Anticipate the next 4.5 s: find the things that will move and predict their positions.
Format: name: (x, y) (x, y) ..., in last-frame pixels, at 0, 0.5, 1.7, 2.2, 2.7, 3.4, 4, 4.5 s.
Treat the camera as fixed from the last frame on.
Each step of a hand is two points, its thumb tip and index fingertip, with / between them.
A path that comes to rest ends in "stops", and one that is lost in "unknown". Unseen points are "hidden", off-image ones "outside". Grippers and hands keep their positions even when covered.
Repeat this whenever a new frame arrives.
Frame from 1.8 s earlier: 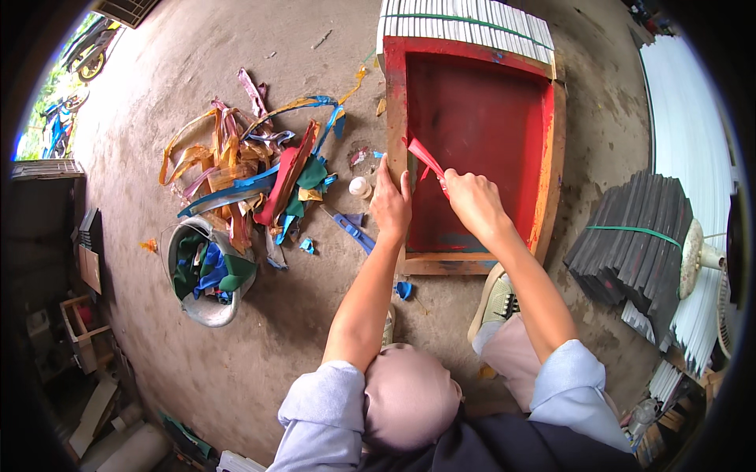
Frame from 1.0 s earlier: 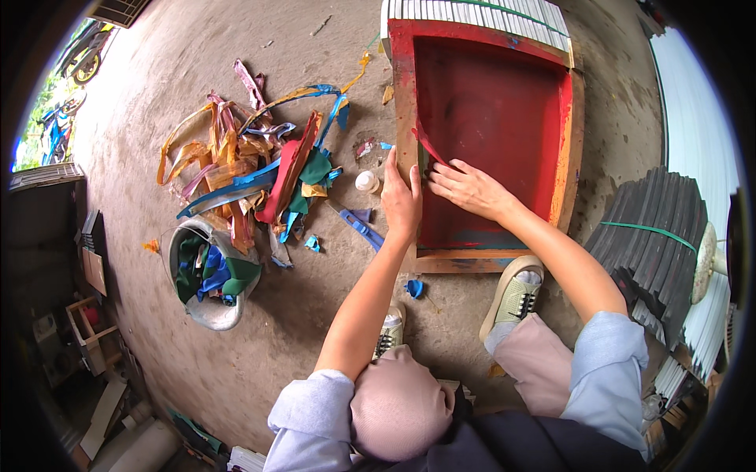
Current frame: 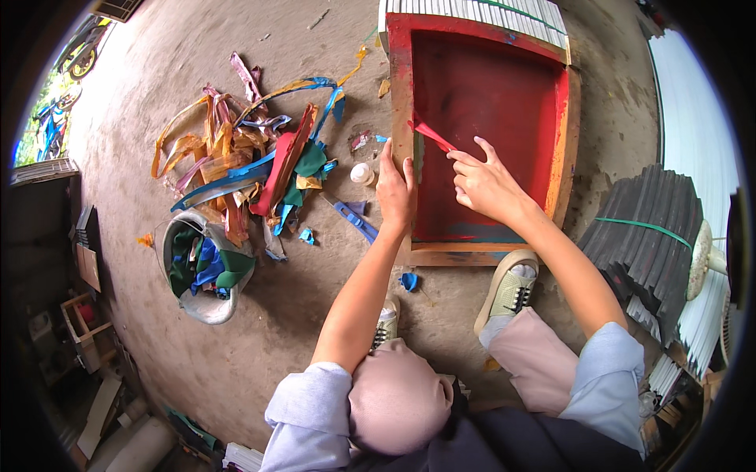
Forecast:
red tape strip: (445, 145) (443, 168) (431, 171) (437, 170) (433, 171) (424, 172) (428, 173) (432, 173)
right hand: (455, 194)/(459, 185) (458, 235)/(458, 231) (418, 244)/(422, 223) (420, 241)/(424, 223) (419, 237)/(419, 229) (418, 242)/(414, 223) (420, 242)/(422, 228) (422, 231)/(420, 219)

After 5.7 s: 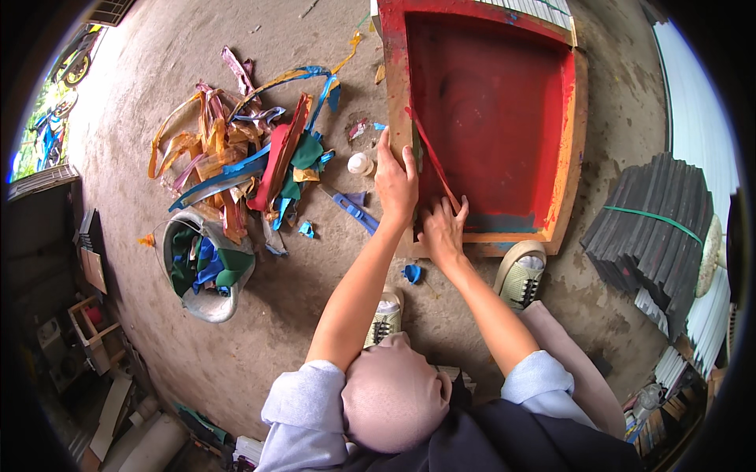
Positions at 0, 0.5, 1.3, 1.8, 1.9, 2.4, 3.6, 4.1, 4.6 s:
red tape strip: (432, 160) (426, 163) (441, 160) (453, 156) (449, 151) (427, 145) (444, 79) (442, 82) (476, 85)
left hand: (406, 148)/(383, 130) (405, 147)/(382, 129) (413, 148)/(390, 129) (412, 147)/(389, 128) (409, 148)/(387, 130) (404, 150)/(382, 128) (391, 77)/(376, 78) (394, 79)/(379, 78) (396, 84)/(383, 80)
right hand: (422, 232)/(424, 212) (419, 230)/(419, 221) (430, 235)/(427, 223) (468, 205)/(466, 203) (462, 216)/(458, 215) (431, 168)/(443, 140) (463, 147)/(467, 160) (466, 150)/(472, 161) (571, 136)/(571, 123)

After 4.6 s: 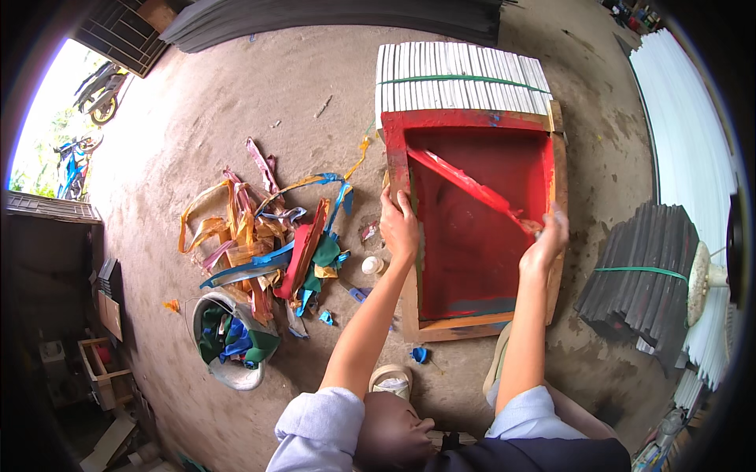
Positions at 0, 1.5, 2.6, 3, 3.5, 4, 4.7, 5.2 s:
wooden screen-printing frame with red mesh: (478, 218) (505, 229) (562, 342) (565, 343) (568, 343) (569, 340) (574, 337) (562, 332)
red tape strip: (470, 185) (441, 211) (449, 357) (456, 379) (454, 393) (460, 394) (474, 321) (489, 339)
left hand: (402, 192)/(391, 187) (392, 212)/(382, 197) (363, 227)/(404, 191) (380, 217)/(412, 190) (395, 213)/(417, 192) (402, 205)/(416, 186) (406, 187)/(418, 174) (396, 180)/(416, 166)
right hand: (554, 220)/(554, 206) (411, 144)/(415, 146) (446, 296)/(436, 297) (461, 328)/(452, 319) (467, 349)/(467, 342) (469, 362)/(469, 348) (469, 331)/(468, 313) (519, 322)/(521, 284)

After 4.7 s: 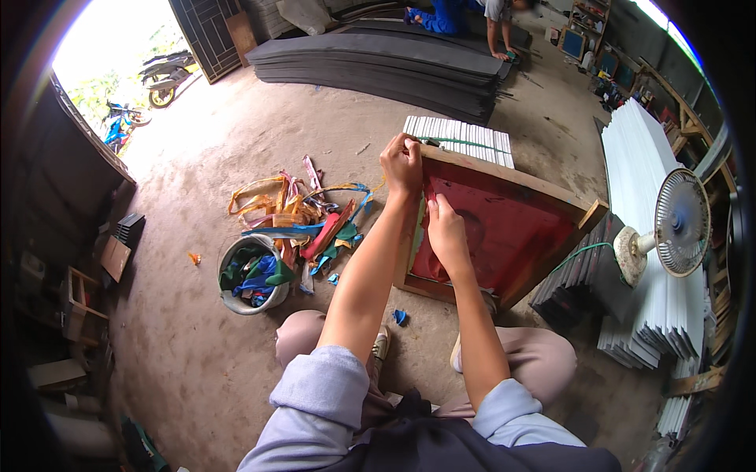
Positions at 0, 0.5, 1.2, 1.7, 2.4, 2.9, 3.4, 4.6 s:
red tape strip: (432, 203) (444, 237) (429, 229) (443, 231) (417, 217) (417, 220) (450, 227) hidden
left hand: (409, 140)/(413, 143) (406, 140)/(413, 143) (405, 140)/(415, 144) (406, 133)/(413, 137) (404, 131)/(413, 135) (405, 131)/(414, 135) (409, 128)/(416, 134) (416, 115)/(415, 124)
right hand: (429, 201)/(430, 204) (458, 220)/(458, 204) (430, 187)/(429, 187) (423, 175)/(424, 176) (427, 181)/(429, 189) (428, 184)/(430, 192) (436, 192)/(452, 186) (428, 159)/(430, 167)

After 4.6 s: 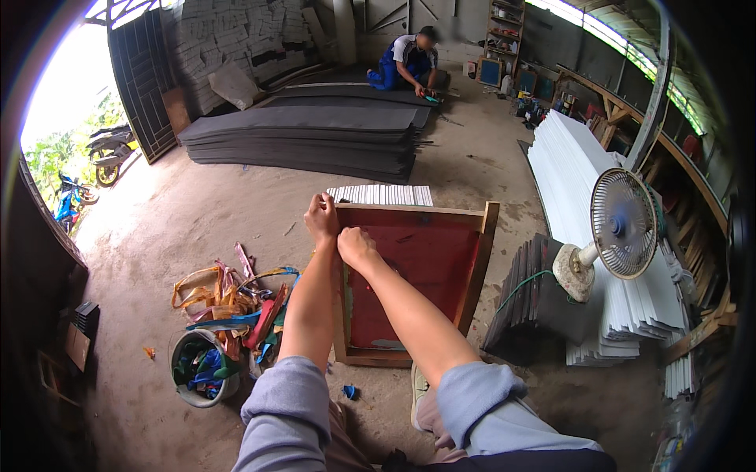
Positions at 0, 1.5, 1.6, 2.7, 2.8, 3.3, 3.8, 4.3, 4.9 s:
wooden screen-printing frame with red mesh: (412, 283) (409, 278) (407, 278) (387, 288) stops
red tape strip: hidden (356, 270) (357, 268) (386, 260) (368, 267) (363, 288) (363, 288) (363, 288) (371, 305)
blue utility knife: hidden (313, 358) (313, 358) (313, 358) (313, 358) (309, 352) (330, 340) (412, 272) (403, 265)
left hand: (323, 193)/(325, 202) (345, 231)/(328, 218) (345, 234)/(329, 223) (293, 305)/(293, 295) (278, 327)/(277, 318) (281, 356)/(284, 351) (278, 347)/(281, 343) (310, 280)/(309, 277) (347, 254)/(329, 252)
right hand: (341, 236)/(346, 242) (357, 243)/(350, 237) (360, 245)/(354, 239) (433, 258)/(432, 253) (390, 270)/(390, 265) (317, 363)/(314, 351) (338, 348)/(333, 337) (404, 272)/(407, 276) (396, 267)/(398, 272)

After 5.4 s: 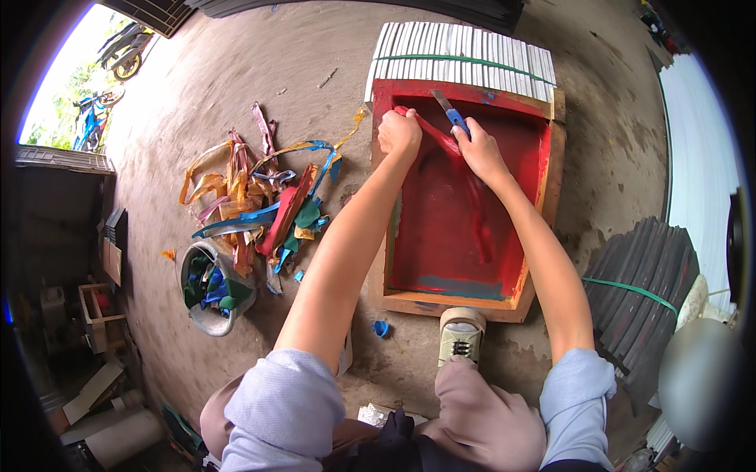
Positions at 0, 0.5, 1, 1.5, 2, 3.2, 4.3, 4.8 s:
red tape strip: (468, 173) (421, 206) (421, 210) (420, 209) (422, 208) (403, 212) (409, 216) (416, 213)
blue utility knife: (456, 119) (431, 109) (429, 109) (421, 116) (421, 120) (403, 116) (411, 124) (408, 122)
left hand: (408, 110)/(397, 119) (406, 131)/(400, 112) (405, 129)/(401, 114) (404, 127)/(400, 114) (402, 126)/(400, 117) (390, 129)/(389, 119) stops
right hand: (452, 127)/(461, 133) (434, 114)/(443, 109) (435, 111)/(439, 105) (427, 122)/(436, 120) (424, 128)/(433, 126) (407, 125)/(414, 124) stops

